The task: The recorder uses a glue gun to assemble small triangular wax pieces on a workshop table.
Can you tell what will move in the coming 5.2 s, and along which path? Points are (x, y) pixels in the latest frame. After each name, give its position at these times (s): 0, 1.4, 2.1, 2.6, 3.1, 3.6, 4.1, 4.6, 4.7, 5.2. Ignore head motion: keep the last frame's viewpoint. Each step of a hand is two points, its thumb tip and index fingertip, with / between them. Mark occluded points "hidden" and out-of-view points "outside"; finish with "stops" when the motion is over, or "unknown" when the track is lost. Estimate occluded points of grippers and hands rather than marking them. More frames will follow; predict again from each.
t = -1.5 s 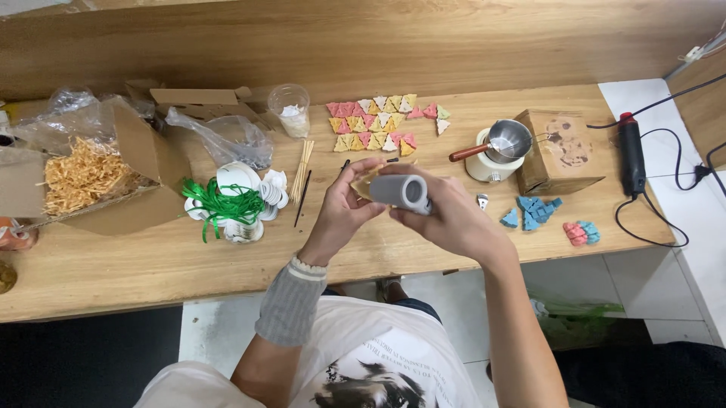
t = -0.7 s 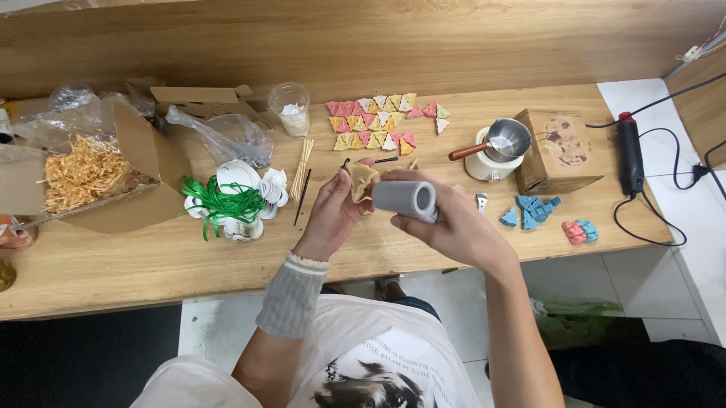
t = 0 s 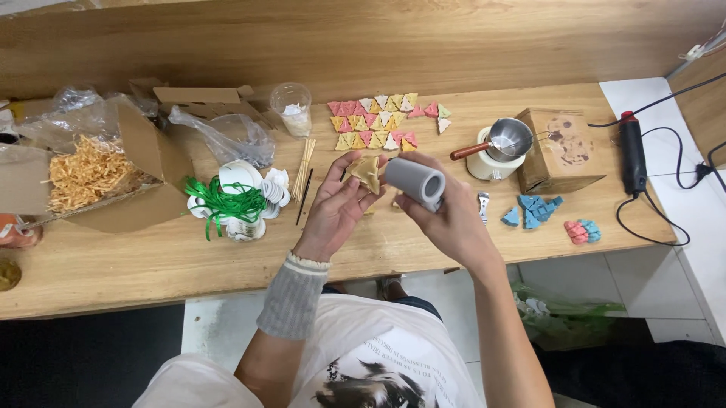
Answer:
grey handheld gun-shaped tool: (417, 182) (413, 192) (417, 193) (417, 192) (417, 191) (416, 192) (399, 193) stops
right hand: (397, 198)/(403, 156) (394, 209)/(398, 170) (399, 209)/(403, 171) (399, 209)/(403, 171) (397, 209)/(403, 170) (398, 208)/(403, 169) (384, 211)/(384, 167) stops

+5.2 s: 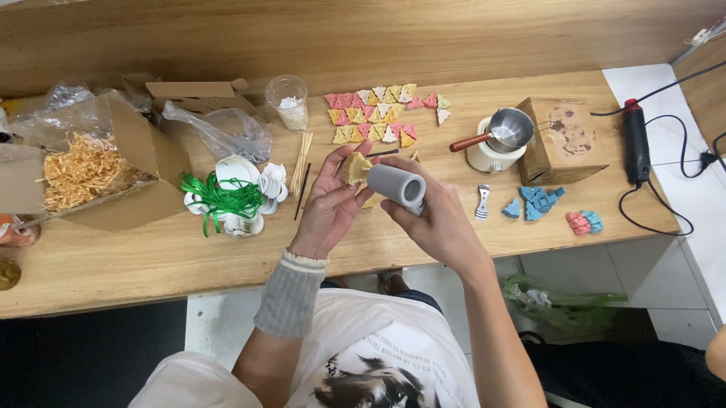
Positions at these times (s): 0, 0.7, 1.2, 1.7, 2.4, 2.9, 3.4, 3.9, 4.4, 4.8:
grey handheld gun-shaped tool: (399, 186) (407, 181) (405, 182) (404, 181) (397, 183) (395, 177) (390, 191) (459, 199) (471, 228) (447, 223)
beige triangular wax piece: (358, 169) (362, 168) (361, 167) (362, 167) (355, 170) (356, 174) (357, 171) (416, 203) (450, 211) (450, 199)
left hand: (357, 183)/(352, 147) (346, 172)/(363, 151) (340, 167)/(361, 162) (343, 169)/(361, 157) (331, 164)/(352, 164) (340, 167)/(356, 158) (340, 167)/(353, 158) (411, 221)/(410, 192) (436, 229)/(436, 210) (422, 227)/(414, 200)
right hand: (384, 206)/(382, 161) (390, 199)/(393, 158) (388, 200)/(392, 157) (387, 200)/(391, 157) (382, 206)/(384, 161) (382, 198)/(384, 149) (380, 211)/(377, 165) (442, 215)/(449, 183) (458, 237)/(466, 217) (436, 230)/(446, 210)

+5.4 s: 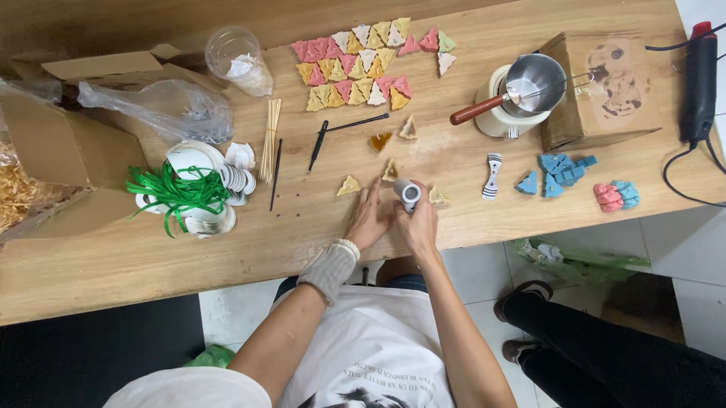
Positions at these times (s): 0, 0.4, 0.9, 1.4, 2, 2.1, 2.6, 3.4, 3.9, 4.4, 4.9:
grey handheld gun-shaped tool: (407, 193) (413, 189) (416, 188) (416, 184) (415, 183) (415, 184) (416, 184) (425, 189) (425, 190) (416, 202) (393, 208)
beige triangular wax piece: (390, 171) (390, 171) (390, 171) (390, 171) (390, 171) (390, 171) (390, 171) (391, 174) (390, 172) (380, 187) (332, 224)
left hand: (393, 216)/(375, 173) (394, 217)/(377, 172) (396, 215)/(385, 177) (395, 213)/(384, 175) (394, 212)/(384, 174) (394, 212)/(384, 175) (394, 213)/(384, 173) (406, 188)/(378, 171) (408, 177)/(379, 169) (387, 196)/(377, 172) (355, 214)/(354, 173)
right hand: (397, 201)/(411, 179) (402, 198)/(416, 179) (403, 197)/(417, 180) (402, 192)/(417, 177) (401, 192)/(415, 177) (401, 192)/(417, 177) (402, 193)/(417, 178) (409, 195)/(422, 180) (410, 198)/(425, 182) (404, 212)/(415, 189) (375, 227)/(382, 194)

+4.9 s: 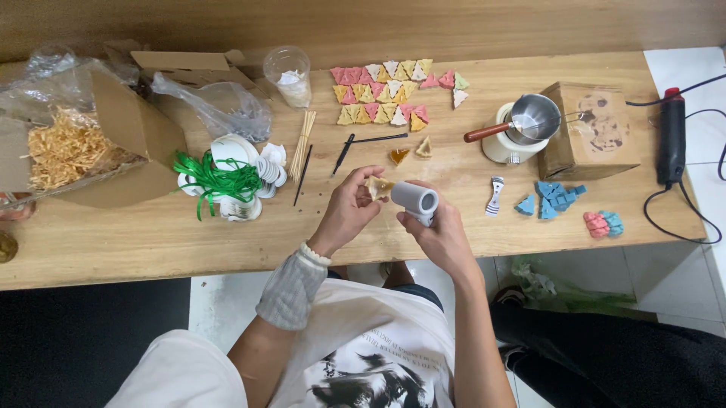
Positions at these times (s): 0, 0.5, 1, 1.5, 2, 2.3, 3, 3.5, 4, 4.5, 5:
left hand: (380, 204)/(384, 169) (380, 197)/(385, 159) (378, 194)/(380, 156) (378, 195)/(380, 158) (378, 196)/(378, 160) (379, 195)/(378, 163) (381, 193)/(379, 168) (367, 198)/(374, 160) stops

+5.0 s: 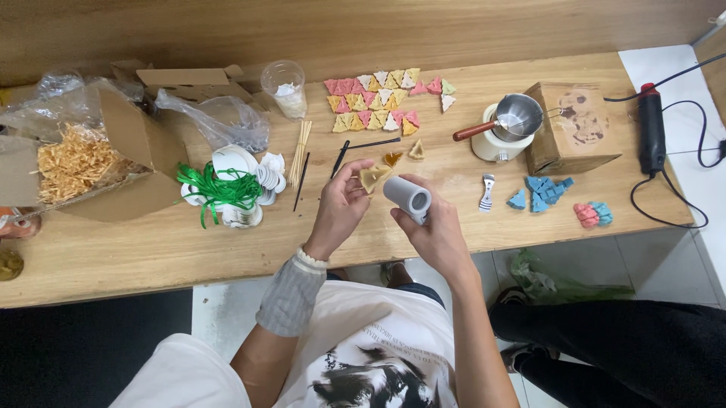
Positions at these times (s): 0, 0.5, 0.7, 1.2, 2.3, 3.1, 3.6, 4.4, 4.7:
left hand: (366, 198)/(372, 163) (366, 199)/(374, 163) (367, 199)/(374, 164) (366, 200)/(374, 164) (367, 198)/(374, 161) (377, 197)/(376, 158) (382, 195)/(375, 158) (377, 199)/(376, 166) (377, 199)/(378, 167)

